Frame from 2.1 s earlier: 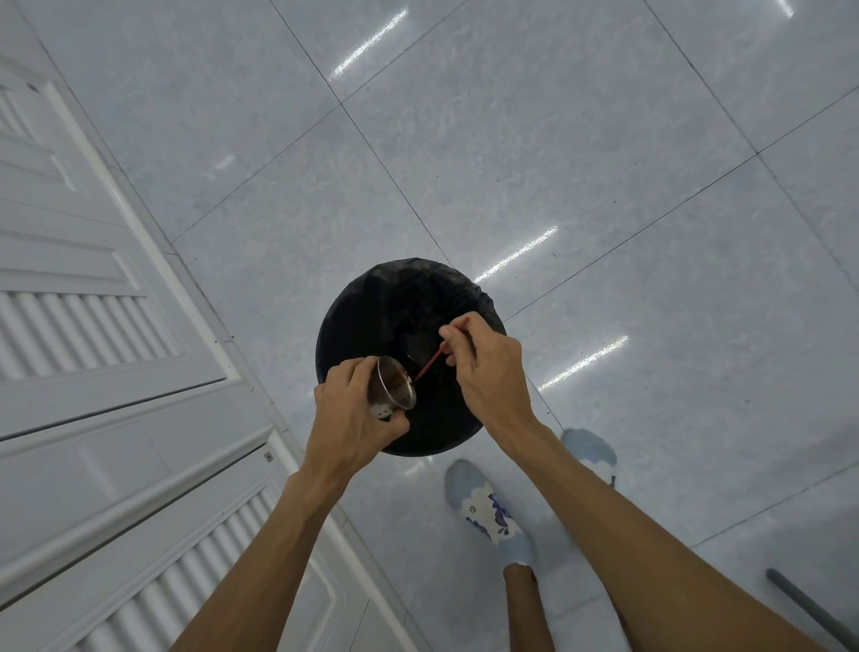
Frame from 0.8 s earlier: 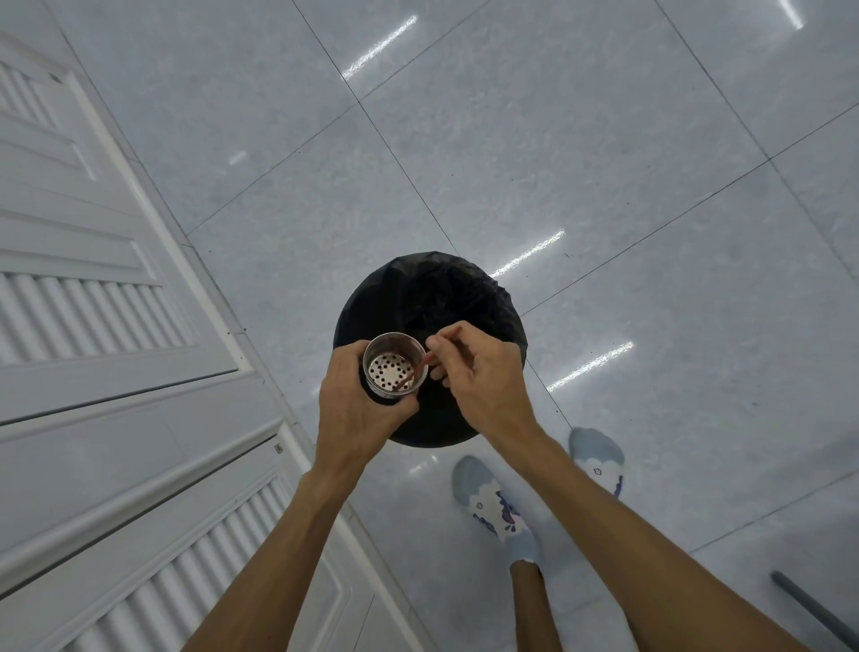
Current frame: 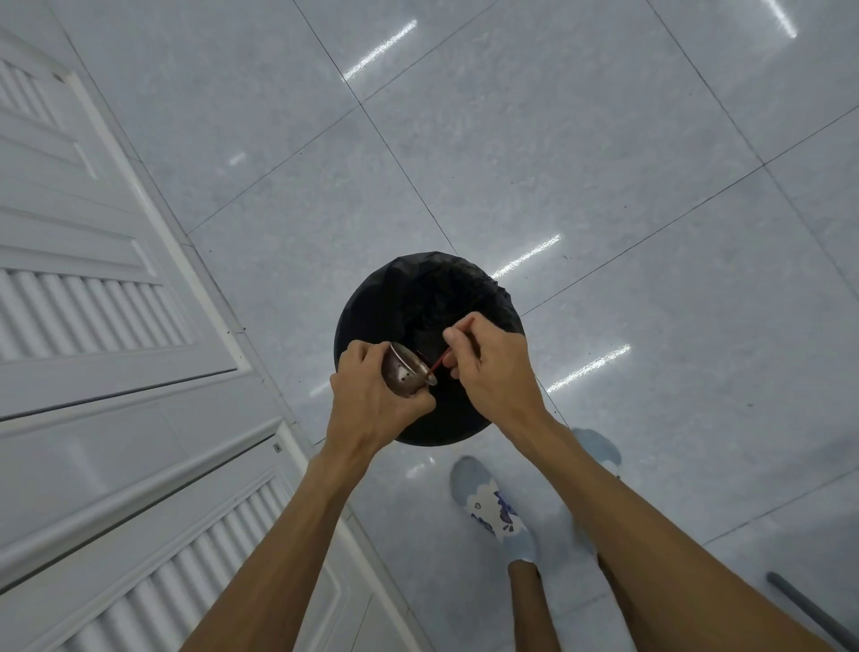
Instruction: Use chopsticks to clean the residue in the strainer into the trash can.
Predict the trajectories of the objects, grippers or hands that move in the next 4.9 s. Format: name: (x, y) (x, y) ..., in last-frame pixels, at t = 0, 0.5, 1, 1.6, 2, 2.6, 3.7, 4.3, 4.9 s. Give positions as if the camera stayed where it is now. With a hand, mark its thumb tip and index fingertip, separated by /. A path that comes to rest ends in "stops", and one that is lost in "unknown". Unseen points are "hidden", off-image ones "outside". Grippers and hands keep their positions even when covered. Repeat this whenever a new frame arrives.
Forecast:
perforated steel sink strainer: (404, 370) (412, 373) (404, 374) hidden hidden hidden outside outside outside
red chopstick: (440, 359) (475, 350) (488, 330) hidden hidden hidden hidden hidden hidden
right hand: (454, 324)/(452, 338) (498, 332)/(486, 342) (520, 318)/(508, 318) unknown

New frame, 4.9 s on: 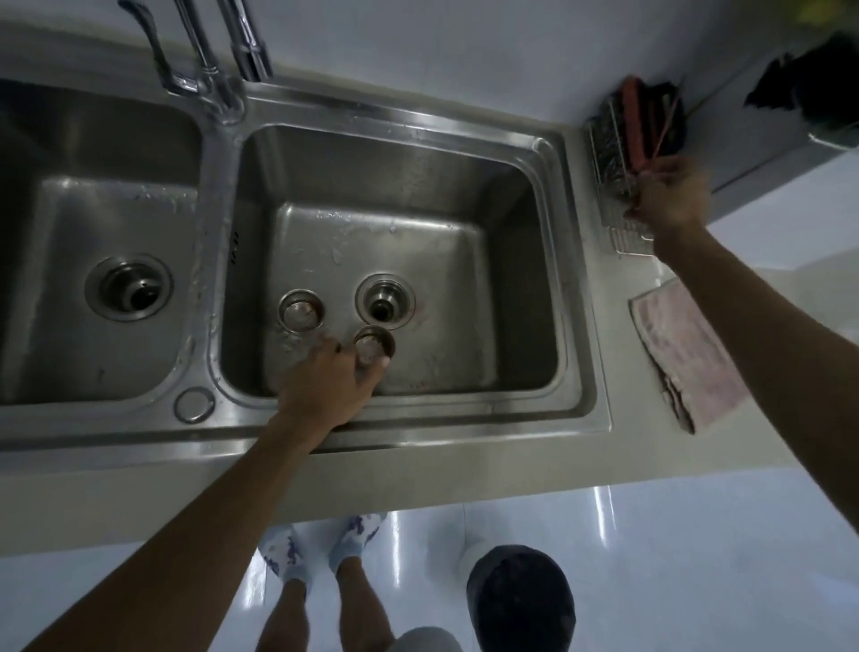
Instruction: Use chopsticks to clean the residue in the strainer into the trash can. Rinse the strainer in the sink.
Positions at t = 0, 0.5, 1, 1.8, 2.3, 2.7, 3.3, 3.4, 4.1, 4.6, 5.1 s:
perforated steel sink strainer: (301, 312) (301, 312) (301, 312) (301, 312) (301, 312) (300, 313) (313, 281) (301, 275) (292, 175) (286, 155) (282, 147)
chrome faucet lever handle: (154, 51) (154, 51) (154, 51) (154, 51) (154, 51) (154, 51) (154, 51) (154, 51) (137, 33) (141, 26) (135, 8)
left hand: (382, 355)/(353, 363) (384, 359)/(353, 371) (380, 362)/(357, 376) (379, 354)/(351, 357) (286, 367)/(264, 363) (280, 369)/(268, 368) (256, 358)/(246, 340) (227, 335)/(219, 308) (91, 54)/outside (94, 61)/outside (160, 80)/(150, 45)
right hand: (645, 180)/(646, 170) (642, 197)/(638, 200) (652, 194)/(639, 189) (530, 214)/(539, 204) (315, 337)/(313, 280) (309, 326)/(305, 281) (282, 321)/(323, 249) (264, 319)/(314, 245) (231, 202)/(313, 143) (247, 187)/(298, 112) (239, 175)/(292, 97)

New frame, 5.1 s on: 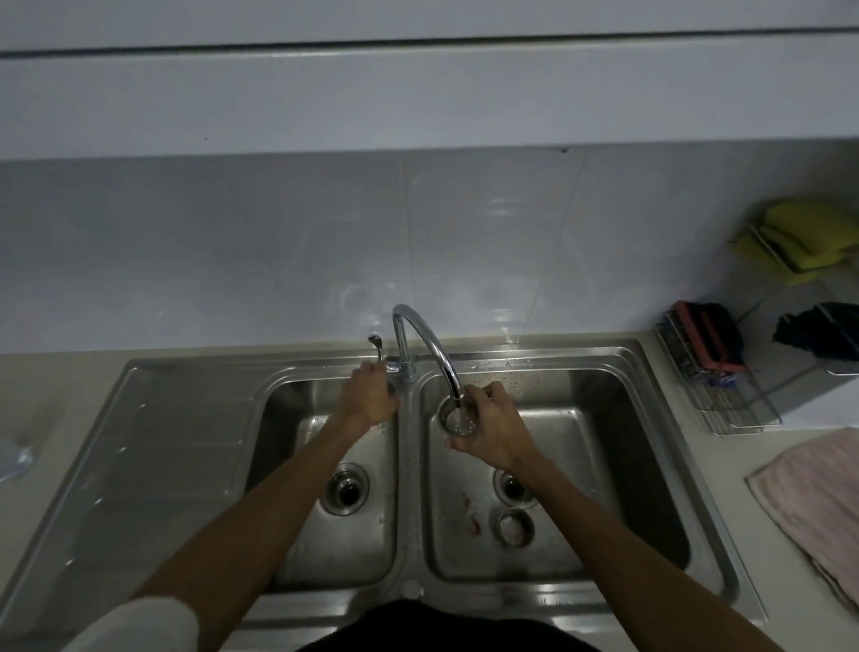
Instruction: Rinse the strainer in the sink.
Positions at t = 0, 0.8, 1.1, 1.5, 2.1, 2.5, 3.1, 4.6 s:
perforated steel sink strainer: (459, 415) (470, 407) (454, 409) (467, 428) (470, 400) (454, 409) (461, 419) (488, 443)
chrome faucet lever handle: (378, 350) (378, 350) (378, 350) (378, 350) (378, 350) (378, 350) (379, 351) (397, 363)
left hand: (398, 392)/(390, 372) (479, 426)/(460, 391) (456, 428)/(447, 387) (458, 456)/(461, 419) (476, 419)/(458, 385) (454, 437)/(447, 391) (390, 368)/(371, 329) (488, 475)/(481, 425)
right hand: (446, 445)/(465, 391) (481, 439)/(471, 380) (469, 435)/(461, 382) (480, 455)/(469, 421) (490, 422)/(472, 371) (465, 441)/(454, 386) (458, 451)/(465, 398) (511, 470)/(500, 407)

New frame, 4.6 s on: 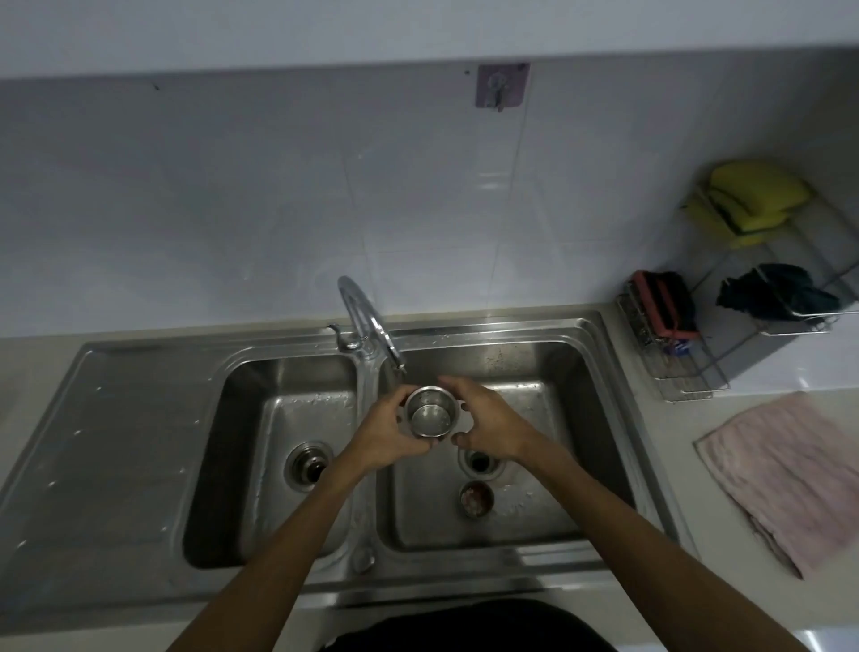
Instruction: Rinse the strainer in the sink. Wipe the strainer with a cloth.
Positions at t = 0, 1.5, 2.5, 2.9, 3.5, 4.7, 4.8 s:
perforated steel sink strainer: (431, 413) (485, 392) (492, 364) (483, 365) (500, 374) (508, 353) (488, 339)
dark green cloth: (777, 294) (790, 275) (591, 334) (576, 333) (545, 325) (561, 317) (542, 305)
left hand: (430, 444)/(425, 396) (493, 426)/(485, 375) (506, 400)/(488, 331) (517, 399)/(504, 330) (517, 401)/(513, 354) (527, 384)/(519, 313) (515, 369)/(505, 312)
right hand: (453, 439)/(444, 378) (819, 277)/(791, 242) (587, 348)/(579, 284) (561, 339)/(552, 284) (504, 341)/(512, 319) (524, 316)/(510, 302) (518, 345)/(504, 318)

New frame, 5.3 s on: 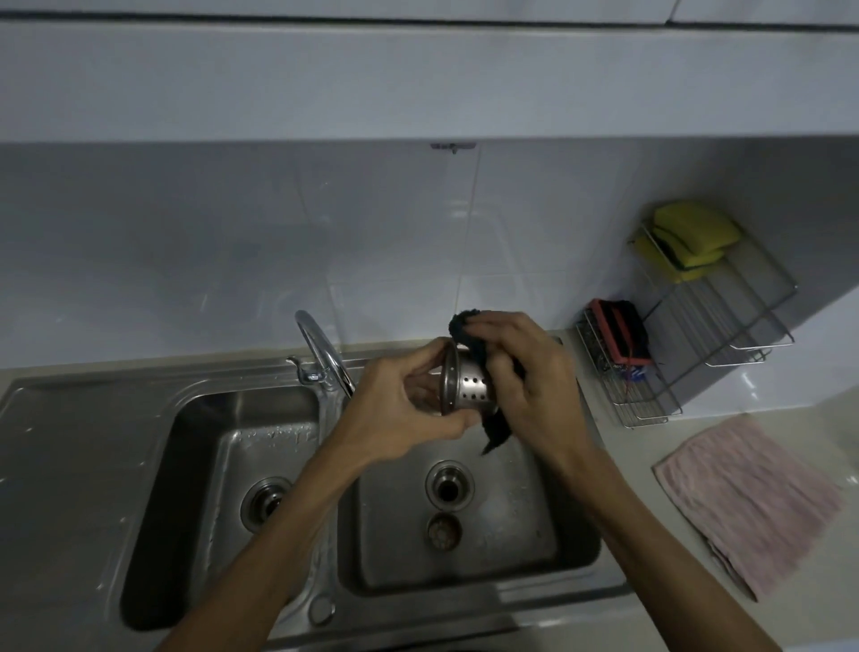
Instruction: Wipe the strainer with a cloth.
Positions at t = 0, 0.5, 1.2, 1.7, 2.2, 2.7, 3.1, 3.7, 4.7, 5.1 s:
perforated steel sink strainer: (464, 379) (470, 385) (459, 384) (460, 382) (467, 372) (466, 354) (470, 375) (461, 371) (448, 391) (456, 403)
dark green cloth: (489, 370) (497, 413) (487, 367) (492, 354) (499, 343) (510, 369) (555, 322) (500, 360) (532, 330) (489, 380)
left hand: (479, 414)/(473, 335) (467, 418)/(458, 329) (470, 405)/(475, 338) (463, 383)/(462, 329) (468, 406)/(453, 302) (460, 394)/(454, 301) (469, 409)/(451, 341) (479, 405)/(458, 338) (473, 427)/(452, 318) (500, 438)/(440, 313)
right hand: (499, 346)/(468, 326) (490, 347)/(471, 340) (473, 366)/(461, 353) (469, 361)/(466, 342) (478, 351)/(476, 328) (515, 321)/(506, 296) (583, 292)/(592, 273) (521, 353)/(505, 313) (534, 314)/(556, 291) (454, 400)/(477, 353)

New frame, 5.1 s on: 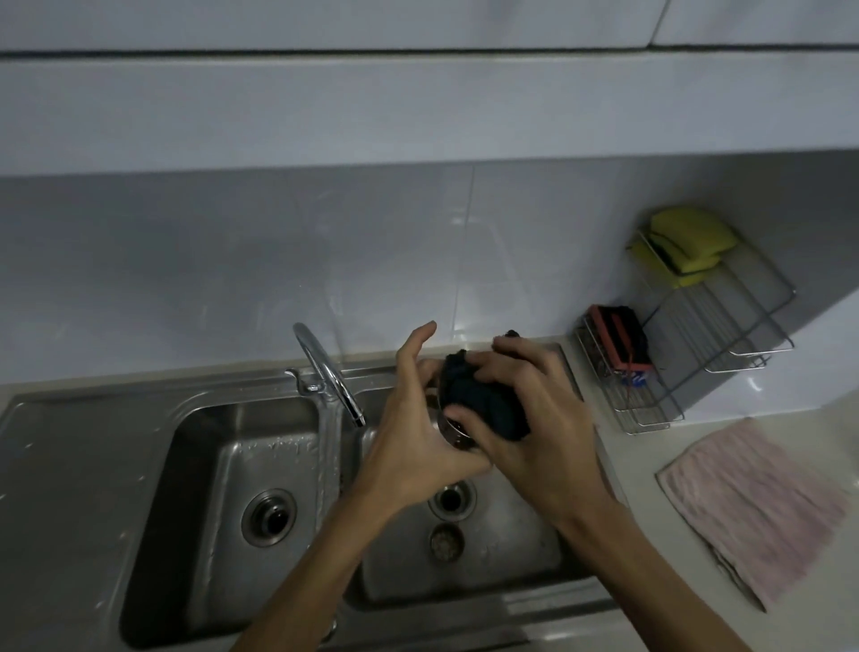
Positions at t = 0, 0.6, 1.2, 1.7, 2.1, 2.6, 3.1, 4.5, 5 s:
perforated steel sink strainer: (454, 417) (461, 422) (467, 411) (450, 433) (458, 397) (438, 428) (430, 434) (327, 580) (350, 517)
dark green cloth: (486, 394) (469, 428) (463, 421) (455, 427) (456, 392) (441, 424) (431, 430) (362, 591) (462, 616)
left hand: (498, 452)/(436, 327) (474, 462)/(467, 364) (495, 441)/(471, 379) (452, 480)/(492, 397) (487, 417)/(462, 362) (456, 474)/(471, 394) (468, 461)/(433, 405) (344, 631)/(337, 521) (358, 550)/(351, 481)
right hand: (451, 415)/(473, 368) (481, 464)/(453, 406) (487, 446)/(443, 403) (481, 457)/(456, 450) (477, 432)/(441, 406) (465, 460)/(427, 451) (449, 429)/(426, 400) (387, 594)/(377, 533) (468, 618)/(466, 570)

